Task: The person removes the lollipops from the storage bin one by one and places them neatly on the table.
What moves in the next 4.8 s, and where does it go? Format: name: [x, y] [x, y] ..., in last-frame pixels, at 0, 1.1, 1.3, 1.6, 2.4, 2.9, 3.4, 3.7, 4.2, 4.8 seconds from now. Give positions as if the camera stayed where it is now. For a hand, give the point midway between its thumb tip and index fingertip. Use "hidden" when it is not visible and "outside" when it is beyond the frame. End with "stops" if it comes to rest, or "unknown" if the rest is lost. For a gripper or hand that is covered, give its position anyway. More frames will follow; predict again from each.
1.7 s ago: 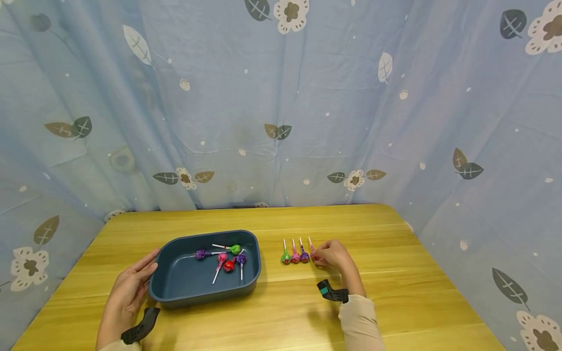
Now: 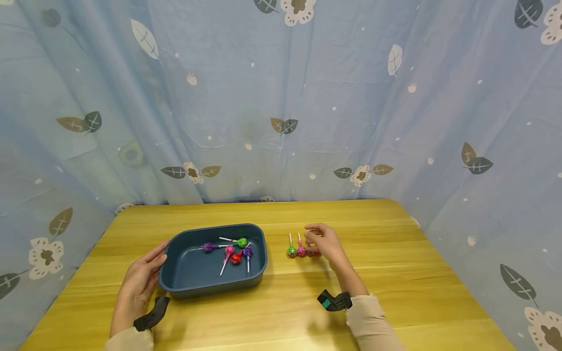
pink lollipop: [229, 252] [229, 252] [229, 252] [229, 252] [225, 255] [226, 249] [240, 246] [251, 240] [277, 237] [301, 232]
right hand: [302, 230] [230, 237] [227, 239] [225, 242] [220, 252] [221, 248] [235, 245] [248, 240] [273, 235] [298, 229]

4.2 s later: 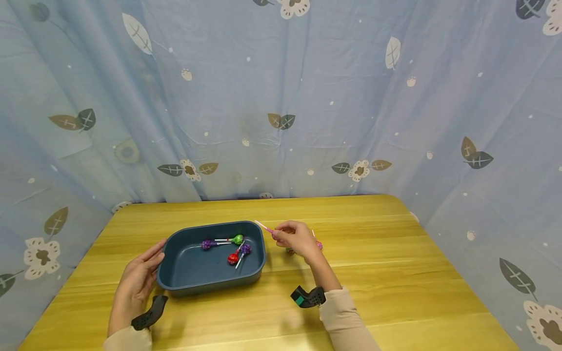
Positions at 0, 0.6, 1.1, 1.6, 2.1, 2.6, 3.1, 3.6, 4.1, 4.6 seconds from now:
pink lollipop: [275, 234] [299, 229] [321, 230] [325, 235] [326, 238] [327, 243] stops
right hand: [271, 232] [296, 226] [318, 226] [322, 231] [322, 236] [324, 241] [323, 242] [324, 244] [324, 244] [327, 239]

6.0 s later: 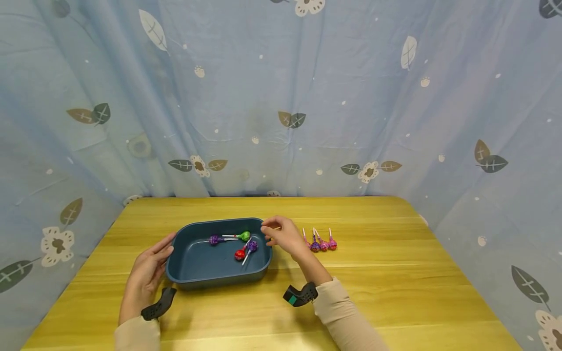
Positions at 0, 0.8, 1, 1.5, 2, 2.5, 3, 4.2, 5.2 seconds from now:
red lollipop: [240, 254] [240, 254] [240, 254] [240, 252] [240, 250] [244, 250] [257, 245] [302, 227] [341, 234]
right hand: [259, 228] [234, 242] [233, 243] [230, 260] [231, 256] [239, 247] [250, 241] [297, 218] [337, 225]

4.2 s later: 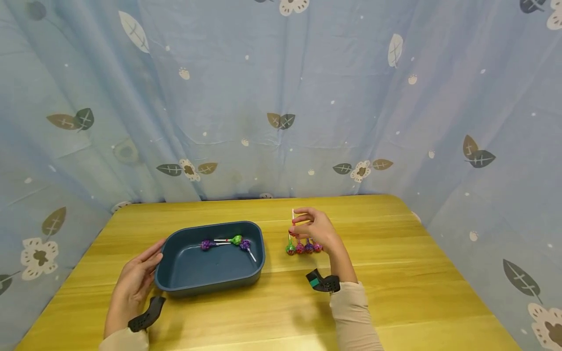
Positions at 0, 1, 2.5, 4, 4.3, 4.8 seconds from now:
red lollipop: [293, 228] [333, 234] [336, 243] stops
right hand: [288, 220] [330, 225] [333, 237] [335, 232] [332, 227] [309, 220]

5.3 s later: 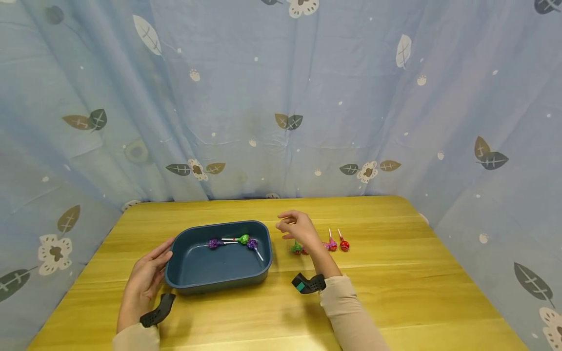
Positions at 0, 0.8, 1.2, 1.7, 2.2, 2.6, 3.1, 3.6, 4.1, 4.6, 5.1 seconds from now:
purple lollipop: [253, 245] hidden hidden hidden [228, 253] [229, 248] [254, 236] [282, 233] [314, 231] [354, 231] [358, 242]
right hand: [275, 221] [243, 233] [243, 238] [230, 253] [222, 249] [225, 242] [254, 233] [282, 230] [314, 230] [354, 232] [358, 240]

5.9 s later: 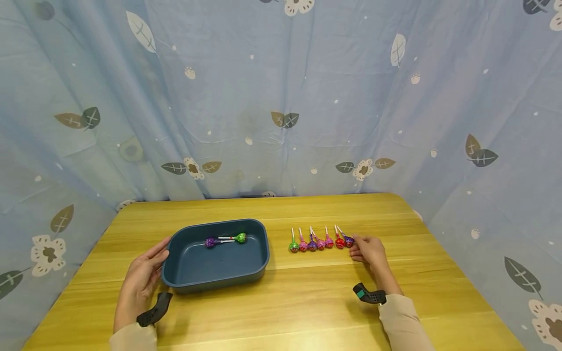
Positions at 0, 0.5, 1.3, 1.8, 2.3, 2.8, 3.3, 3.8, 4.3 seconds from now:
green lollipop: [241, 238] [241, 238] [241, 238] [241, 238] [234, 249] [231, 250] [233, 245] [246, 238] [270, 237]
right hand: [352, 239] [336, 231] [256, 220] [231, 224] [228, 231] [226, 245] [230, 238] [244, 230] [269, 229]

